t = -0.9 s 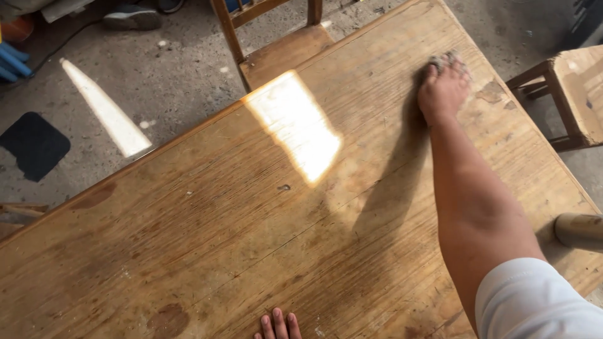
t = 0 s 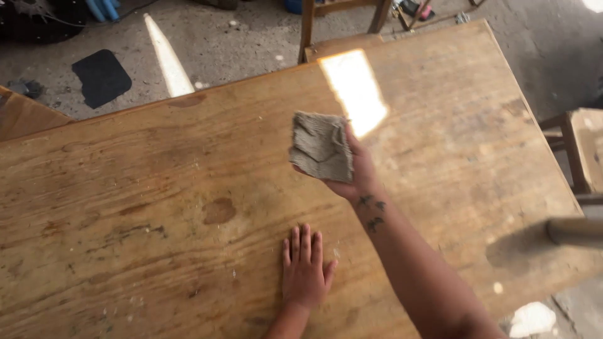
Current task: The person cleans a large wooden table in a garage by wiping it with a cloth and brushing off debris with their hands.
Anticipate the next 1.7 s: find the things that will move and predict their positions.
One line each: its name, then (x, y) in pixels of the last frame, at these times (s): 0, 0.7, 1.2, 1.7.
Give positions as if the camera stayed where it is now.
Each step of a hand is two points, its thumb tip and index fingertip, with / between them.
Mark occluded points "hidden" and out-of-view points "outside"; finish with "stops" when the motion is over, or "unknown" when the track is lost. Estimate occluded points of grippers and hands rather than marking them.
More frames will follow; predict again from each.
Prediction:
gray-brown cleaning cloth: (321, 147) outside outside outside
left hand: (336, 261)/(318, 234) outside outside outside
right hand: (346, 125)/(313, 122) outside outside outside

